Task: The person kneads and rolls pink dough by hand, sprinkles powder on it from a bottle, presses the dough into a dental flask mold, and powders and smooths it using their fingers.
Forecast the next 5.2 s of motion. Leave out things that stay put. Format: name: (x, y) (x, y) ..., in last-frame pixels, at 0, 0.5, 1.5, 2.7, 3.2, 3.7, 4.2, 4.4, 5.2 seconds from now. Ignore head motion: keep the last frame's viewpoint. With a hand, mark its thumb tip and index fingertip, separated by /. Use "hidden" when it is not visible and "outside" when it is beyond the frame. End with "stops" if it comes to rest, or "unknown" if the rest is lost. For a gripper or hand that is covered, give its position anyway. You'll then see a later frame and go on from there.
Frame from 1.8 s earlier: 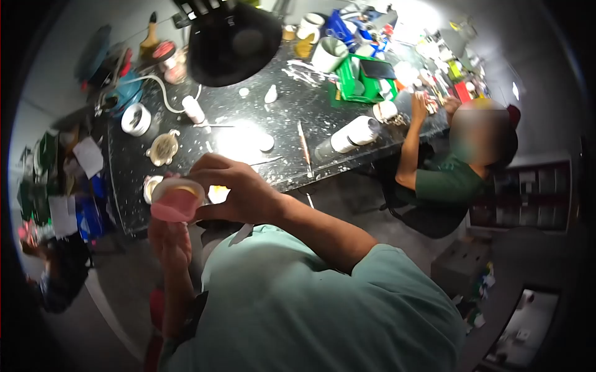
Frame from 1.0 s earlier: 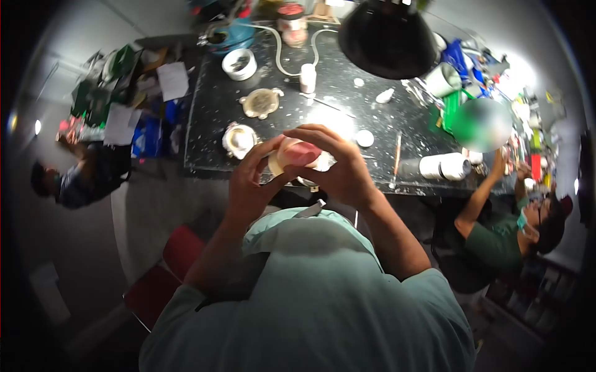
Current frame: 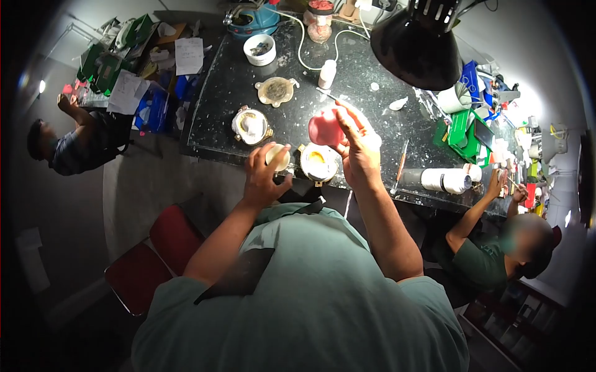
pink dough: (325, 128) (315, 135) (295, 154) (222, 107) (276, 119) (246, 131) (226, 118) (221, 120) (298, 140)
left hand: (286, 173)/(286, 149) (298, 152)/(289, 127) (281, 119)/(303, 116) (204, 110)/(231, 75) (268, 109)/(280, 82) (266, 126)/(270, 95) (229, 116)/(254, 83) (235, 121)/(243, 79) (294, 133)/(309, 143)
right hand: (343, 115)/(336, 108) (338, 121)/(327, 117) (282, 195)/(298, 130) (219, 113)/(224, 69) (274, 99)/(285, 65) (239, 172)/(252, 101) (236, 113)/(248, 66) (224, 124)/(248, 66) (304, 153)/(298, 119)

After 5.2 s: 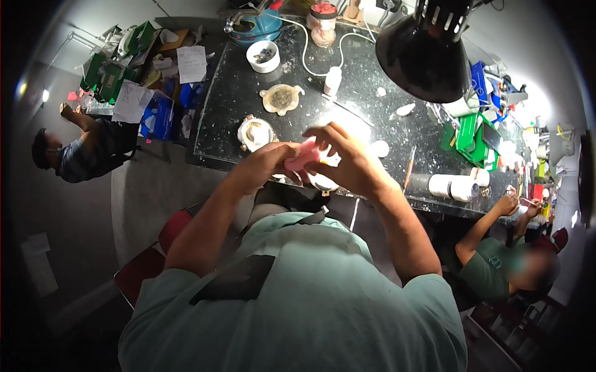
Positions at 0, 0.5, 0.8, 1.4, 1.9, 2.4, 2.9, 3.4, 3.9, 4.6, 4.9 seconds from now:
pink dough: (303, 155) (315, 159) (308, 154) (299, 145) (291, 137) (274, 126) (256, 116) (238, 105) (272, 119) (288, 131) (259, 150)
left hand: (298, 148)/(314, 157) (306, 165)/(311, 150) (295, 153)/(309, 144) (312, 160)/(329, 139) (244, 167)/(270, 111) (208, 123)/(229, 91) (173, 116)/(205, 62) (193, 79)/(231, 45) (229, 94)/(267, 77) (268, 121)/(266, 75) (251, 137)/(270, 92)
right hand: (309, 169)/(302, 134) (324, 165)/(316, 168) (321, 154)/(316, 147) (296, 150)/(330, 101) (242, 163)/(257, 101) (220, 131)/(234, 86) (209, 186)/(227, 88) (218, 119)/(239, 58) (269, 24)/(265, 31) (288, 129)/(294, 77) (306, 101)/(316, 51)

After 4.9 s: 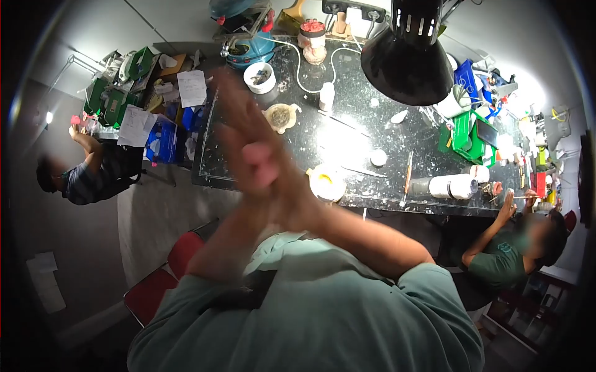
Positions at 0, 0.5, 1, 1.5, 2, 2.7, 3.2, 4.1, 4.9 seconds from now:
pink dough: (261, 164) (256, 139) (283, 152) (320, 147) (336, 171) (330, 151) (353, 172) (329, 178) (331, 180)
small cream mixing cup: (280, 179) (280, 179) (280, 179) (280, 179) (280, 179) (280, 179) (285, 169) stops
left hand: (252, 152)/(268, 110) (228, 123)/(264, 98) (255, 122)/(283, 102) (299, 133)/(318, 112) (324, 158)/(330, 135) (283, 133)/(305, 118) (288, 180)/(288, 156) (318, 184)/(320, 180) (326, 183)/(331, 181)
right hand: (298, 115)/(304, 69) (261, 128)/(273, 90) (335, 116)/(302, 97) (337, 132)/(332, 100) (332, 170)/(356, 127) (316, 154)/(315, 155) (355, 176)/(350, 172) (326, 183)/(326, 178) (344, 173)/(338, 178)

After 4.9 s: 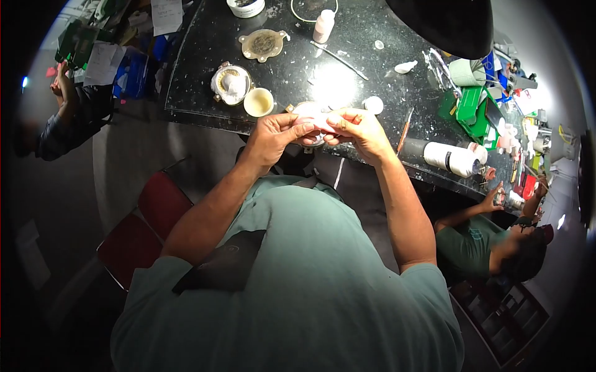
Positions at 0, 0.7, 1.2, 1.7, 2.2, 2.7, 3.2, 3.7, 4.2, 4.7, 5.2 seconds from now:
left hand: (309, 126)/(316, 123) (301, 137)/(298, 120) (305, 123)/(299, 102) (310, 123)/(301, 102) (309, 124)/(303, 100) (304, 122)/(303, 101) (306, 122)/(303, 102) (311, 119)/(304, 101) (312, 117)/(304, 102) (302, 117)/(302, 101) (299, 122)/(300, 100)
right hand: (333, 116)/(325, 121) (316, 129)/(316, 122) (314, 122)/(318, 113) (318, 121)/(324, 114) (313, 122)/(323, 112) (309, 120)/(325, 110) (313, 118)/(323, 110) (318, 116)/(320, 111) (323, 119)/(325, 109) (313, 115)/(313, 108) (301, 108)/(314, 108)

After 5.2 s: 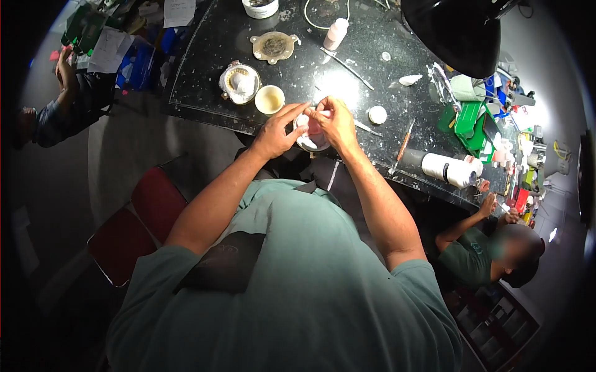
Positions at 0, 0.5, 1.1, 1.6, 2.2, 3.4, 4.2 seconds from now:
small cream mixing cup: (270, 100) (270, 100) (270, 100) (270, 100) (270, 100) (270, 100) (288, 94)
left hand: (306, 126)/(308, 104) (308, 129)/(312, 104) (323, 132)/(324, 108) (323, 132)/(324, 117) (321, 134)/(328, 123) (315, 134)/(319, 115) (290, 107)/(289, 99)
right hand: (308, 112)/(320, 113) (321, 125)/(322, 116) (328, 130)/(326, 112) (331, 132)/(327, 122) (333, 130)/(334, 123) (329, 120)/(339, 119) (311, 133)/(327, 111)

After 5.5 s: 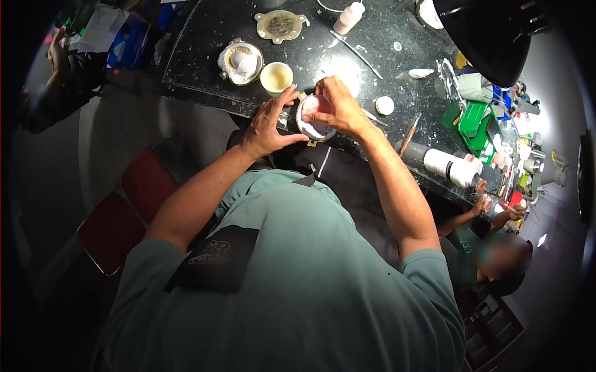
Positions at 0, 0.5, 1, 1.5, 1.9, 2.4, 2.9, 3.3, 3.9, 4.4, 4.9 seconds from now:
pink dough: (315, 110) (316, 108) (320, 111) (320, 111) (326, 115) (325, 116) (325, 114) (325, 114) (326, 116) (323, 113) (329, 113)
left hand: (305, 141)/(293, 86) (306, 140)/(294, 86) (304, 139)/(309, 89) (325, 147)/(300, 96) (326, 110)/(327, 70) (327, 105)/(336, 82) (327, 102)/(336, 85) (332, 98)/(337, 85) (330, 102)/(340, 90) (333, 110)/(349, 91) (337, 105)/(349, 93)
right hand: (306, 120)/(319, 93) (305, 112)/(318, 87) (353, 92)/(356, 79) (363, 121)/(364, 107) (334, 108)/(338, 98) (337, 106)/(339, 97) (337, 104)/(345, 97) (334, 104)/(344, 96) (344, 108)/(349, 102) (341, 110)/(347, 99) (442, 119)/(448, 111)

